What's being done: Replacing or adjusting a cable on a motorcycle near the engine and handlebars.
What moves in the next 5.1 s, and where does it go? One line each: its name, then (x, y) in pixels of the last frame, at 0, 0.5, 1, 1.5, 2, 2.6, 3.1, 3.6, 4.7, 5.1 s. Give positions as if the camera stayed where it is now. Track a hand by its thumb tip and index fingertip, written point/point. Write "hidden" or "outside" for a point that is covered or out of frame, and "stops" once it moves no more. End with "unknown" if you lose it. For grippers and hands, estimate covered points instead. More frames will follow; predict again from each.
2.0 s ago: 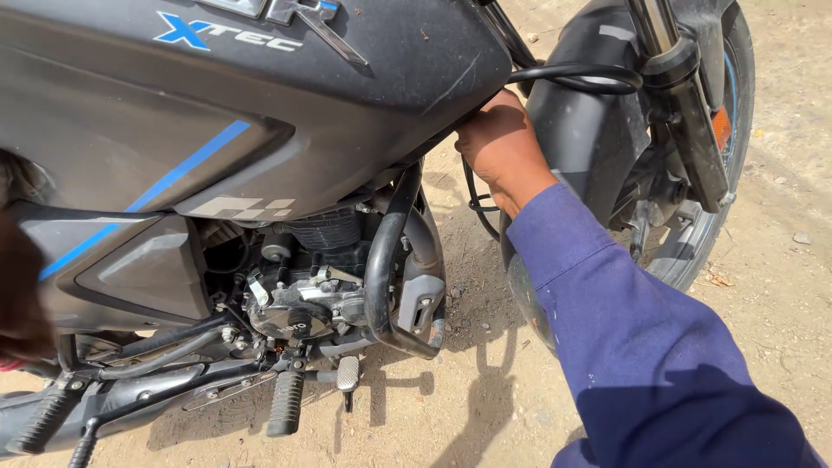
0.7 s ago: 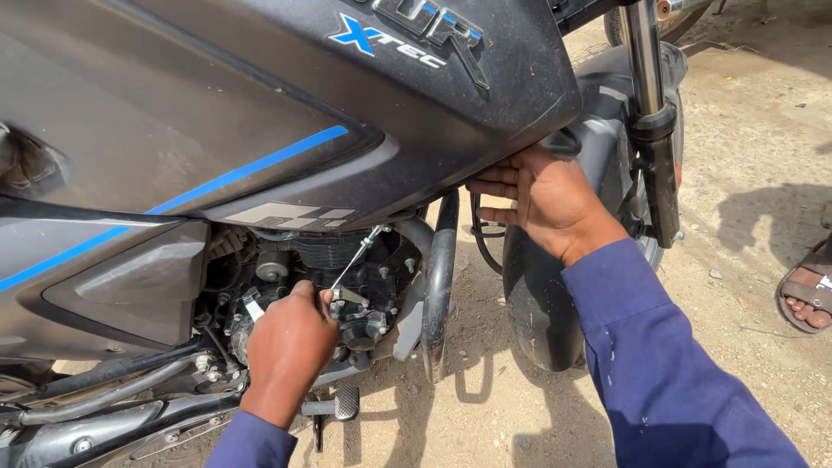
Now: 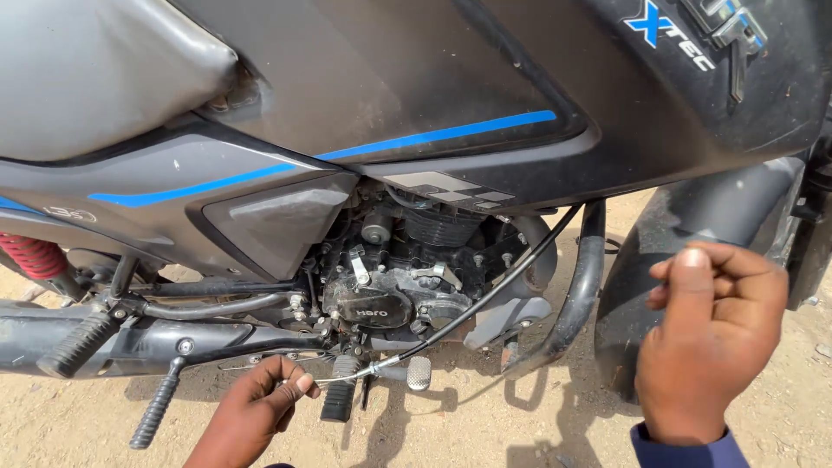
black clutch cable with metal end: (501, 286) (463, 268) (455, 302) (456, 315) (427, 313) (425, 285) (427, 273) (420, 267) (438, 270) (416, 260)
left hand: (301, 372)/(300, 387) (285, 294)/(306, 303) (340, 296)/(356, 300) (364, 286)/(379, 290) (384, 277)/(401, 282) (378, 266)/(383, 271) (375, 260)/(381, 260) (371, 254)/(376, 256) (380, 247)/(393, 260) (383, 242)/(400, 268)
right hand: (678, 257)/(684, 252) (561, 292)/(565, 281) (466, 310)/(474, 287) (475, 309)/(486, 281) (427, 335)/(422, 293) (419, 298)/(425, 283) (422, 282)/(425, 273) (421, 278)/(422, 265) (416, 281)/(435, 260) (417, 268)/(426, 247)

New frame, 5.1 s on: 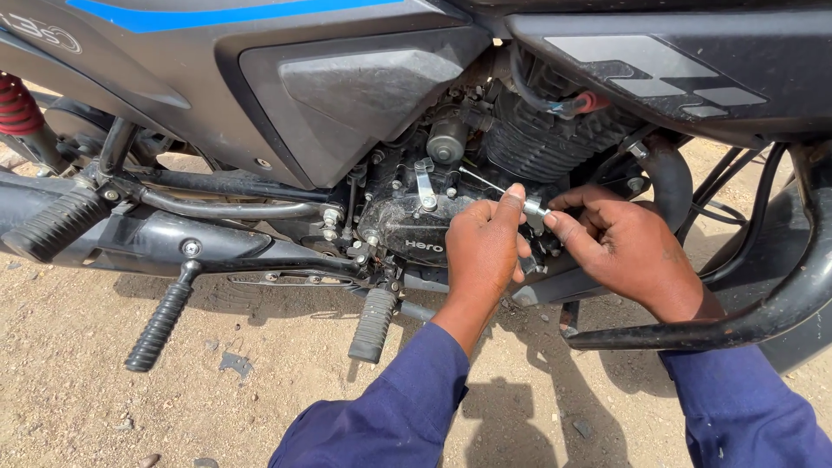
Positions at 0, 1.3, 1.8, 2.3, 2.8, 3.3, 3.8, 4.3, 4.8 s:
black clutch cable with metal end: (551, 218) (558, 218) (544, 203) (560, 208) (584, 218) (585, 221) (586, 219) (605, 241) (595, 221)
left hand: (518, 187)/(525, 224) (513, 188)/(518, 220) (515, 188)/(520, 215) (511, 188)/(518, 219) (512, 189)/(516, 219) (510, 190)/(515, 218) (505, 188)/(512, 216) (495, 183)/(511, 184) (483, 177)/(501, 182)
right hand: (551, 229)/(560, 205) (551, 233)/(561, 189) (549, 217)/(565, 182) (546, 216)/(566, 195) (544, 229)/(568, 190) (544, 233)/(567, 197) (546, 225)/(567, 197) (591, 261)/(594, 239) (609, 248)/(607, 222)

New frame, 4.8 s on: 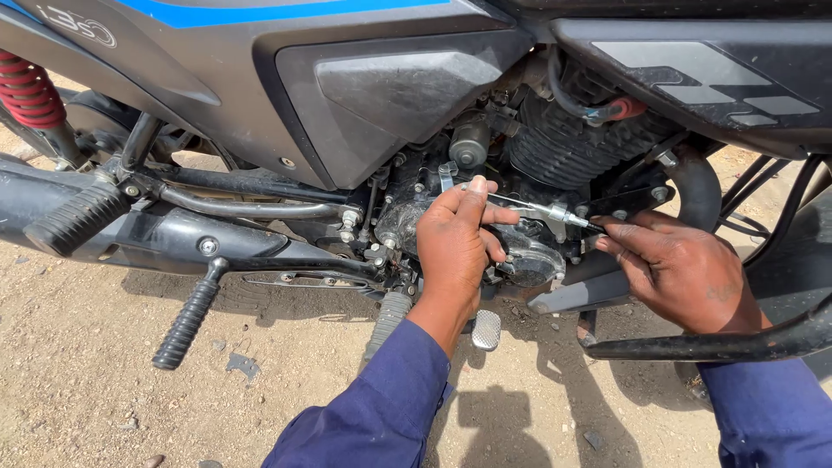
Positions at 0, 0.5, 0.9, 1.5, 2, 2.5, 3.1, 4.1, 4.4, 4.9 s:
black clutch cable with metal end: (593, 227) (678, 294) (689, 290) (717, 294) (718, 297) (712, 296) (715, 297) (712, 303) (709, 302) (706, 299)
small ribbed black rubber boot: hidden hidden hidden (474, 227) (476, 215) (485, 194) (503, 218) (497, 217) stops
left hand: (485, 182)/(502, 187) (491, 189)/(500, 196) (498, 190)/(501, 196) (468, 205)/(479, 176) (479, 193)/(468, 159) (504, 191)/(489, 151) (499, 200)/(496, 193) (502, 228)/(505, 210) (497, 220)/(500, 216) (496, 221)/(500, 215)
right hand: (606, 253)/(603, 228) (767, 360)/(757, 340) (549, 318)/(540, 275) (534, 212)/(534, 206) (523, 225)/(527, 219) (519, 228)/(522, 222) (514, 226)/(519, 210) (524, 223)/(518, 217) (520, 223)/(515, 218) (516, 222)/(515, 219)

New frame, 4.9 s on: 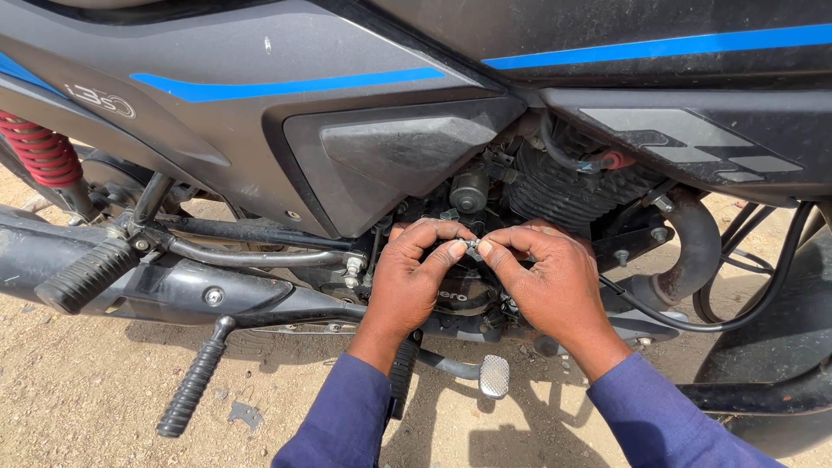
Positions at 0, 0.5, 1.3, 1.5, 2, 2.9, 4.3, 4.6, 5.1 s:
black clutch cable with metal end: (676, 325) (676, 321) (674, 320) (675, 321) (682, 328) (686, 323) (687, 328) (689, 329) (695, 339)
left hand: (465, 247)/(470, 241) (464, 252)/(469, 240) (463, 248)/(462, 239) (465, 248)/(464, 241) (470, 258)/(465, 236) (470, 248)/(472, 241) (472, 264)/(471, 255) stops
right hand: (484, 248)/(486, 244) (479, 250)/(485, 248) (487, 248)/(486, 245) (486, 246)/(485, 244) (489, 247)/(489, 243) (491, 247)/(489, 245) (493, 258)/(491, 250) (494, 256)/(492, 250) (507, 253)/(499, 248)

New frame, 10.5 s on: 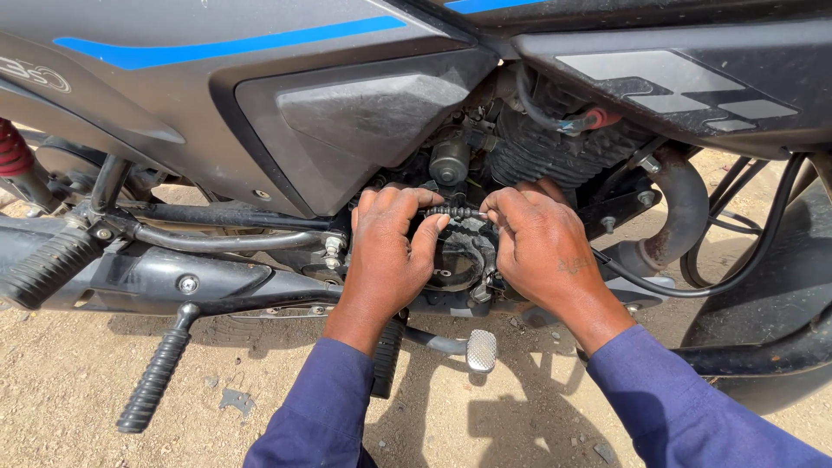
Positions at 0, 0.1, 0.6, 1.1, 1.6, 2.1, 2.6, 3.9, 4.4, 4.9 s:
black clutch cable with metal end: (676, 292) (677, 293) (668, 289) (661, 286) (668, 284) (666, 283) (661, 283) (656, 286) stops
left hand: (441, 219)/(438, 203) (442, 221)/(439, 207) (440, 221)/(437, 212) (434, 222)/(432, 201) (424, 223)/(418, 211) (430, 229)/(425, 221) (432, 234)/(428, 220) (439, 229)/(436, 214) (446, 230)/(443, 219) (441, 232)/(436, 206)
right hand: (500, 220)/(490, 209) (505, 222)/(491, 210) (495, 222)/(478, 208) (488, 217)/(474, 209) (486, 213)/(474, 206) (492, 219)/(472, 208) (486, 218)/(468, 207) (479, 222)/(464, 212) stops

